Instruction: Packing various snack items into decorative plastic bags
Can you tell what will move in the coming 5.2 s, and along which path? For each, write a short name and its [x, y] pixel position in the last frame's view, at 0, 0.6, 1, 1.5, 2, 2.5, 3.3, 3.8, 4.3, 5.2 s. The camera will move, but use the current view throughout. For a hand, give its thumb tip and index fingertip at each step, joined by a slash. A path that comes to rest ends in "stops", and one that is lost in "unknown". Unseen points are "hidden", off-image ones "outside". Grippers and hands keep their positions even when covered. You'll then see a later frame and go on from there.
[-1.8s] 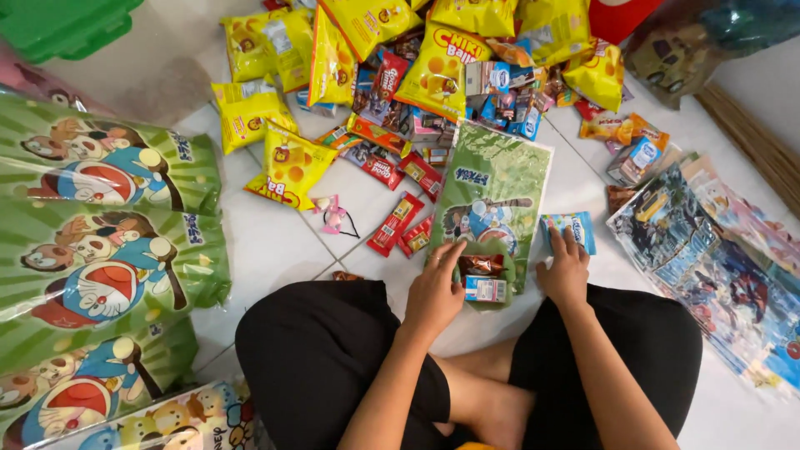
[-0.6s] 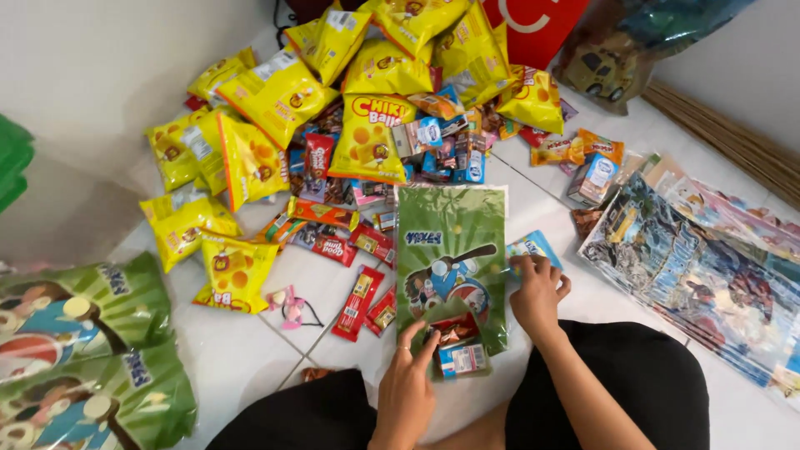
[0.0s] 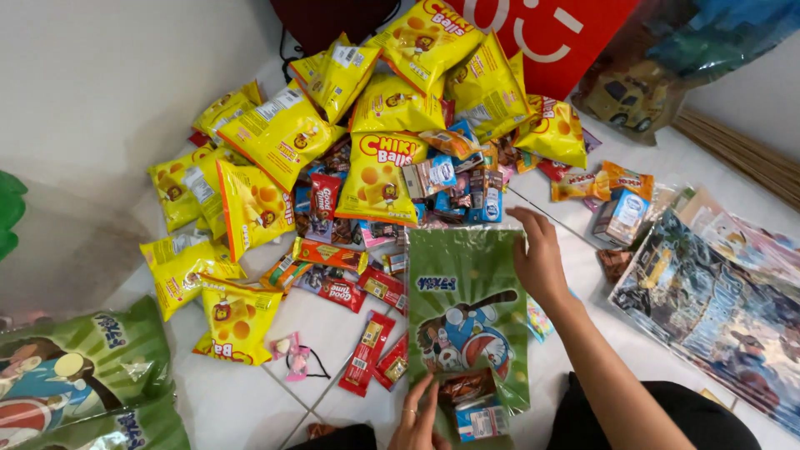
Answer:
green Doraemon plastic bag: [468, 323] [468, 319] [468, 321] [476, 324] [468, 321] [467, 330] [415, 343] [399, 339] [398, 342] [399, 335]
orange and gold wafer bar: hidden hidden hidden hidden hidden [523, 213] [429, 406] [430, 392] stops
pink and blue milk carton: hidden hidden hidden hidden hidden hidden [540, 315] [543, 284] [542, 281] [542, 272]
small blue cookie box: hidden hidden [486, 171] [496, 214] [501, 222] [506, 231] stops
left hand: [435, 444]/[437, 380] [441, 405]/[442, 381] [439, 409]/[443, 380] [440, 404]/[444, 385] [440, 400]/[442, 380] [435, 433]/[438, 387] [408, 440]/[397, 394] [398, 440]/[387, 395] [399, 442]/[388, 398] [402, 434]/[391, 391]
right hand: [523, 238]/[508, 211] [460, 190]/[460, 125] [497, 210]/[492, 154] [534, 221]/[499, 218] [467, 190]/[475, 154] [525, 230]/[524, 230] [457, 424]/[424, 397] [538, 317]/[534, 283] [530, 329]/[523, 304] [432, 428]/[434, 406]

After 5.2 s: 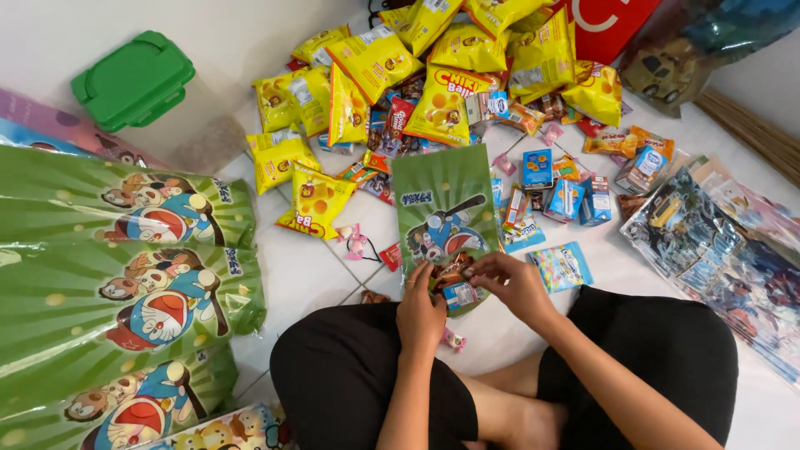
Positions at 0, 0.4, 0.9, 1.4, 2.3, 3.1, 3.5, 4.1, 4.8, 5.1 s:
green Doraemon plastic bag: [446, 222] [449, 229] [448, 237] [449, 227] [450, 233] [457, 251] [454, 250] [454, 256] [453, 218] [452, 204]
yellow Chiki Balls snack bag: [446, 105] [446, 105] [446, 105] [446, 105] [446, 105] [441, 112] [412, 93] [454, 170] [477, 281] [463, 261]
right hand: [468, 282]/[471, 267] [511, 189]/[505, 181] [509, 185]/[499, 172] [471, 258]/[470, 249] [561, 200]/[560, 179] [456, 106]/[496, 130] [417, 89]/[424, 106] [464, 192]/[463, 174] [479, 299]/[490, 267] [498, 273]/[495, 278]

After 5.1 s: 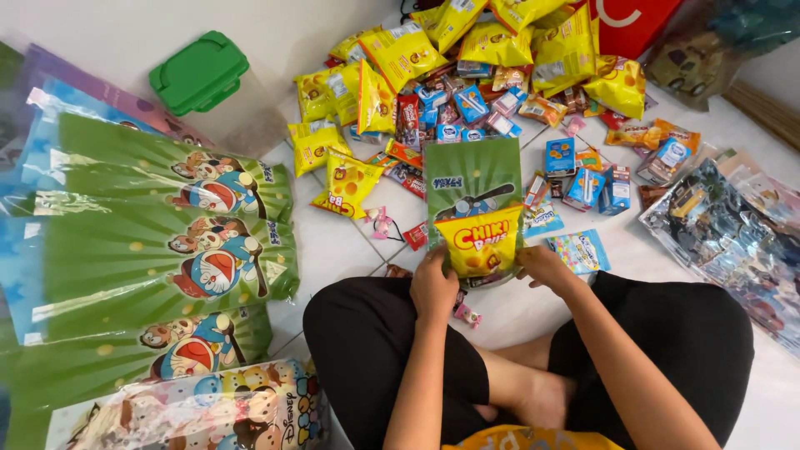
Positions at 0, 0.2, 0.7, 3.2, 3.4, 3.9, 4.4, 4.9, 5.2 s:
green Doraemon plastic bag: [474, 194] [470, 196] [460, 187] [175, 311] stops
Spider-Man plastic bag: [731, 238] [731, 238] [731, 238] [731, 238] [731, 238] [731, 238] [717, 275] [711, 279] [676, 252]
left hand: [447, 270]/[449, 249] [443, 268]/[451, 251] [447, 261]/[445, 237] [26, 430]/outside [255, 401]/[239, 364] [413, 311]/[382, 259] [466, 338]/[448, 274] [461, 261]/[427, 251] [464, 263]/[447, 255]
right hand: [515, 255]/[512, 261] [517, 261]/[513, 258] [535, 239]/[524, 215] unknown

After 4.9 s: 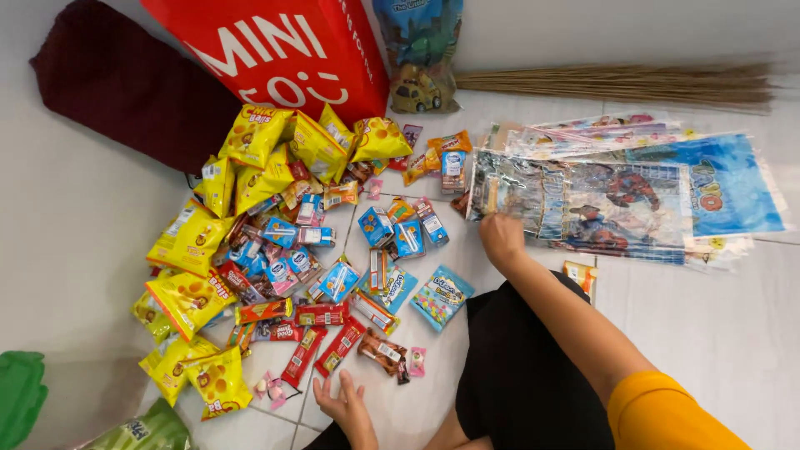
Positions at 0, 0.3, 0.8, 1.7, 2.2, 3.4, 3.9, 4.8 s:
Spider-Man plastic bag: [579, 204] [512, 230] [420, 441] [371, 394] [353, 337] [330, 358] [327, 353] [318, 352]
pink and blue milk carton: [409, 238] [409, 238] [409, 238] [409, 238] [409, 238] [409, 238] [393, 234] [404, 233]
left hand: [342, 375]/[315, 381] [339, 379]/[332, 373] [392, 402]/[391, 378] outside [357, 419]/[360, 414] [332, 431]/[337, 410] [331, 420]/[333, 395] [324, 420]/[326, 399]
right hand: [496, 226]/[497, 226] [458, 276]/[459, 271] outside [448, 363]/[419, 325] [431, 350]/[429, 334] [447, 344]/[407, 323] [370, 257]/[381, 213] [412, 244]/[394, 236]

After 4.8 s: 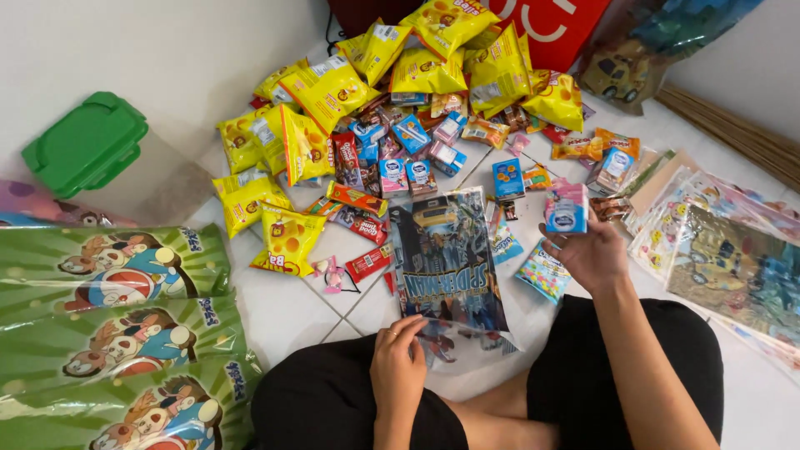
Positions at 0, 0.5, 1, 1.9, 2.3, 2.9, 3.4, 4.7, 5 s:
Spider-Man plastic bag: [448, 275] [455, 274] [438, 273] [427, 268] [423, 271] [419, 271] stops
pink and blue milk carton: [566, 209] [442, 350] [442, 342] [438, 330] stops
orange and gold wafer bar: [515, 255] [515, 255] [515, 255] [494, 213] [509, 223] [446, 322] [447, 311] stops
left hand: [414, 341]/[426, 322] [421, 360]/[435, 329] [420, 355]/[437, 323] [418, 342]/[427, 307] [417, 341]/[428, 307] [420, 347]/[426, 308] stops
right hand: [588, 224]/[567, 206] [447, 376]/[436, 335] [454, 332]/[452, 311] [481, 240]/[482, 215] [519, 252]/[519, 239] [453, 326]/[448, 311] [456, 321]/[442, 316] [458, 305]/[452, 293] [488, 253]/[476, 241]

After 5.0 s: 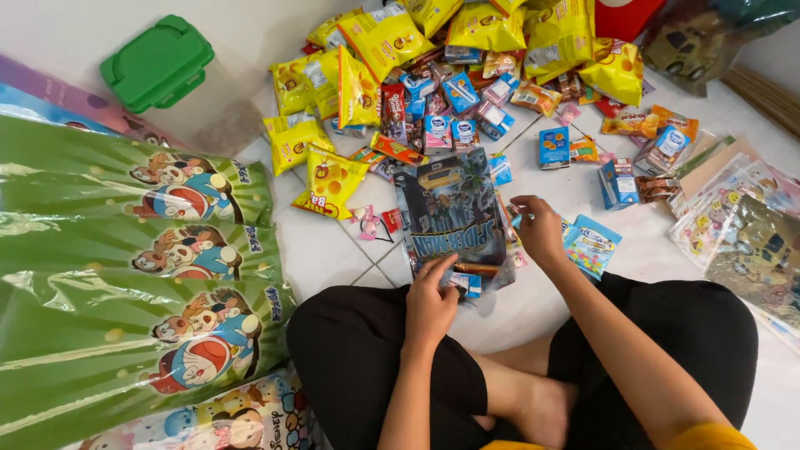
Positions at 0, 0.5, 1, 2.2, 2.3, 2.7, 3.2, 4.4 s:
small pink candy packet: [518, 259] [517, 251] [535, 262] [463, 279] stops
small orange snack packet: [582, 150] [582, 150] [582, 150] [582, 150] [582, 150] [578, 144] [597, 162] [497, 284]
right hand: [521, 217]/[511, 204] [521, 260]/[514, 247] [528, 268]/[537, 259] unknown

